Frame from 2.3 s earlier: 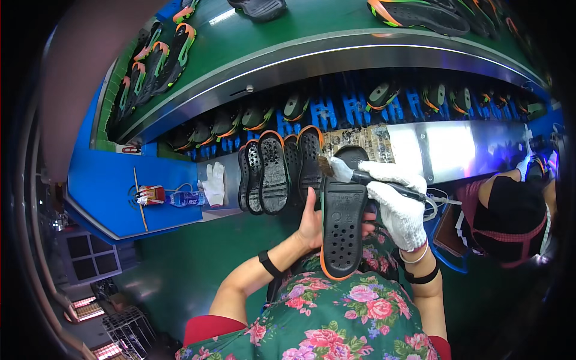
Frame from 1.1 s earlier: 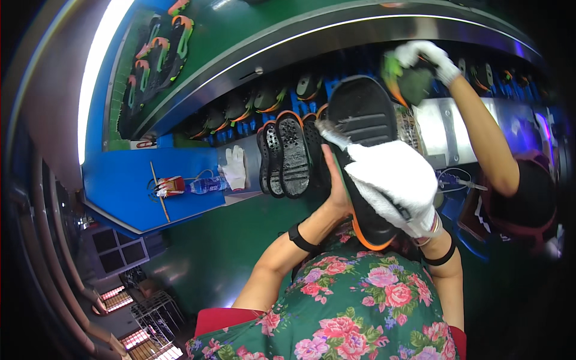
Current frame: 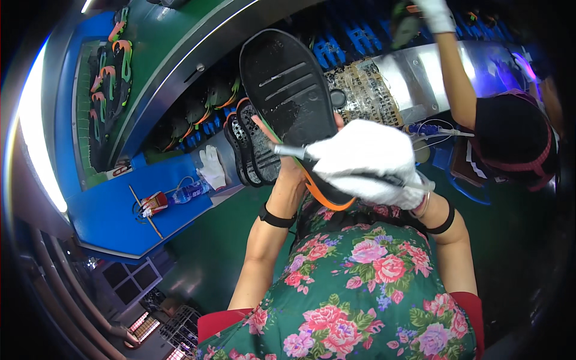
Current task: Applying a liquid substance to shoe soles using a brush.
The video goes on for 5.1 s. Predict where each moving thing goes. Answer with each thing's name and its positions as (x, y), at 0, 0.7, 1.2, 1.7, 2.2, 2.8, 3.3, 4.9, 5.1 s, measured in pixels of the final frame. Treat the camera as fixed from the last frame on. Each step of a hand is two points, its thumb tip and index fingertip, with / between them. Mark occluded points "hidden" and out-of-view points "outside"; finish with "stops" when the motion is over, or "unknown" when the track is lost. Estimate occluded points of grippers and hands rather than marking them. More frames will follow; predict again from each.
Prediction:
glue brush with black handle: (308, 153) (317, 163) (322, 163) (331, 159) (330, 162) (333, 166) (341, 179) (372, 117) (369, 96)
black sole with orange heel: (295, 117) (279, 109) (271, 97) (258, 90) (259, 81) (272, 86) (296, 96) (332, 106) (339, 106)
left hand: (251, 124)/(316, 98) (225, 127)/(308, 89) (209, 124)/(296, 73) (200, 133)/(291, 69) (194, 129)/(292, 59) (206, 114)/(293, 56) (217, 98)/(315, 59) (272, 120)/(319, 105) (282, 126)/(342, 100)
right hand: (333, 173)/(319, 164) (340, 187)/(331, 177) (343, 188)/(335, 180) (351, 178)/(347, 167) (350, 186)/(346, 177) (354, 183)/(354, 174) (360, 185)/(359, 177) (384, 145)/(385, 129) (386, 131)/(384, 111)

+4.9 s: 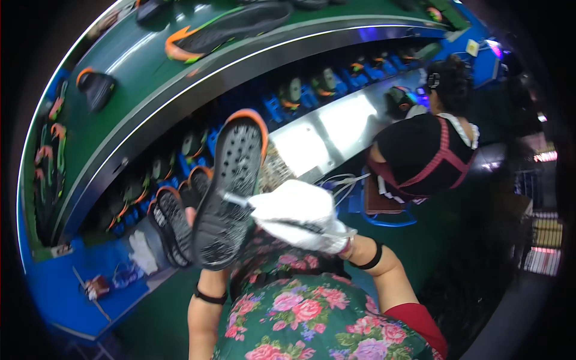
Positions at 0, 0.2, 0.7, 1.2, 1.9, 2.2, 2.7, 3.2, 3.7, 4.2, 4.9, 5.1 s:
glue brush with black handle: (249, 202) (243, 188) (210, 191) (218, 172) (216, 198) (223, 207) (237, 249) (235, 225) (237, 248) (241, 179) (236, 184) (240, 197)
black sole with orange heel: (229, 191) (234, 192) (231, 194) (221, 182) (189, 163) (183, 168) (191, 174) (216, 177) (227, 173) (229, 182) (64, 168) (58, 145)
left hand: (184, 209)/(218, 192) (192, 214)/(235, 186) (206, 212)/(241, 189) (192, 198)/(231, 173) (166, 184)/(220, 142) (159, 189)/(206, 141) (164, 193)/(214, 147) (173, 179)/(230, 157) (179, 174)/(230, 157) (195, 187)/(234, 171) (49, 199)/(62, 153) (56, 176)/(76, 159)
right hand: (265, 220)/(259, 210) (263, 210)/(253, 198) (239, 214)/(222, 204) (244, 205)/(226, 190) (239, 227)/(226, 216) (246, 229)/(236, 227) (257, 254)/(254, 248) (257, 240)/(248, 233) (263, 257)/(252, 252) (259, 183)/(249, 176) (246, 184)/(240, 175) (248, 196)/(242, 189)

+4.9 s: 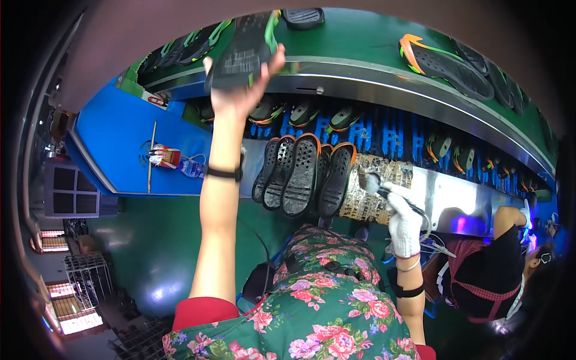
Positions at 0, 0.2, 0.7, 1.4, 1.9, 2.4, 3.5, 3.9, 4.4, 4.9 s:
glue brush with black handle: (384, 192) (373, 201) (387, 205) (387, 214) (389, 206) (382, 192) (369, 209) (370, 211) (366, 219) (370, 226)
black sole with orange heel: (245, 49) (251, 29) stops
black sole with orange heel: (303, 16) (303, 16) (301, 28) (346, 235) (357, 215) (371, 206) (352, 187) (349, 184) (348, 172) (347, 162)
left hand: (204, 58)/(258, 37) (221, 48)/(247, 51) (292, 49)/(291, 43) (339, 164)/(361, 180) (321, 188)/(377, 209) (340, 190)/(385, 196) (322, 174)/(367, 183) (318, 169)/(371, 183) (312, 160)/(378, 175) (301, 150)/(376, 153)
right hand: (392, 199)/(392, 188) (380, 205)/(380, 197) (395, 210)/(396, 201) (396, 225)/(399, 213) (394, 220)/(398, 205) (390, 221)/(391, 210) (373, 238)/(376, 223) (375, 235)/(377, 225) (363, 248)/(366, 238) (373, 250)/(378, 239)

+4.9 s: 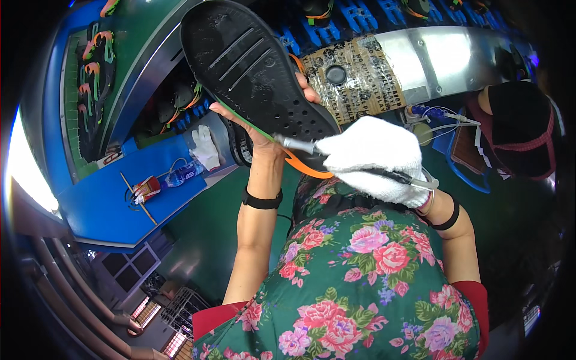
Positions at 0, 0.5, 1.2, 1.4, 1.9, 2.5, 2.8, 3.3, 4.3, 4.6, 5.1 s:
glue brush with black handle: (315, 148) (316, 152) (324, 151) (319, 154) (320, 153) (335, 150) (326, 183) (320, 164) (339, 103) (344, 87) (305, 65)
black sole with orange heel: (258, 88) (247, 82) (245, 74) (250, 74) (263, 71) (288, 77) (306, 80) (333, 89) (308, 99) (314, 86) (330, 91)
left hand: (199, 118)/(278, 56) (190, 121)/(277, 54) (185, 116)/(271, 41) (186, 110)/(272, 39) (196, 101)/(276, 42) (198, 87)/(300, 31) (220, 74)/(323, 41) (271, 55)/(343, 71) (256, 105)/(311, 83) (265, 110)/(325, 81) (292, 110)/(349, 88)
right hand: (341, 174)/(332, 161) (341, 180)/(329, 169) (347, 175)/(336, 164) (340, 185)/(327, 178) (342, 177)/(337, 173) (354, 163)/(348, 153) (353, 192)/(340, 187) (346, 181)/(336, 181) (360, 122)/(349, 108) (365, 120)/(356, 98) (352, 118)/(321, 82)

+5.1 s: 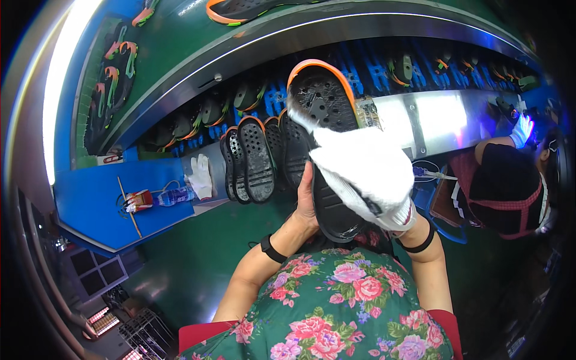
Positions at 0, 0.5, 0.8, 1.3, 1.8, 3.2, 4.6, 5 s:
glue brush with black handle: (315, 129) (332, 123) (335, 133) (311, 167) (316, 179) (326, 181) (310, 198) (353, 100)
black sole with orange heel: (326, 148) (322, 146) (316, 134) (290, 117) (276, 123) (279, 117) (307, 129) (319, 151)
left hand: (292, 160)/(342, 148) (291, 153)/(338, 145) (284, 141)/(335, 131) (260, 130)/(327, 107) (254, 131)/(307, 101) (255, 124)/(309, 91) (266, 118)/(317, 116) (287, 144)/(333, 145)
right hand: (343, 173)/(325, 144) (346, 165)/(336, 141) (348, 160)/(344, 145) (329, 201)/(315, 188) (336, 198)/(335, 193) (342, 204)/(342, 197) (326, 211)/(322, 203) (365, 121)/(359, 109)

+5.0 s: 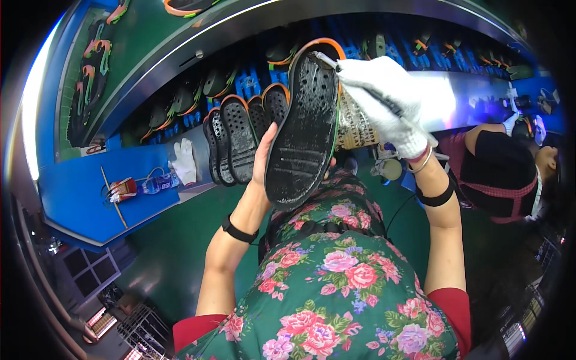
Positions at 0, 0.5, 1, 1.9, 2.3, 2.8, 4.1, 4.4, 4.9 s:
glue brush with black handle: (340, 68) (350, 131) (333, 135) (343, 137) (348, 140) (357, 144) (410, 131) (427, 133) (415, 116)
black sole with orange heel: (304, 126) (206, 137) (110, 46) stops
black sole with orange heel: (189, 5) (189, 5) (189, 5) (189, 5) hidden hidden (212, 11) (298, 83) (385, 129)
left hand: (270, 120)/(319, 120) (171, 162)/(227, 122) (105, 91)/(134, 53) (144, 9)/(129, 8) (138, 1)/(123, 6) outside/(124, 1) (228, 65)/(165, 60) (280, 121)/(299, 92) (302, 130)/(362, 103)
right hand: (353, 91)/(347, 78) (365, 137)/(364, 124) (344, 136)/(340, 126) (355, 138)/(351, 127) (360, 143)/(358, 132) (367, 148)/(366, 136) (421, 134)/(414, 118) (441, 138)/(435, 119) (425, 136)/(433, 121)

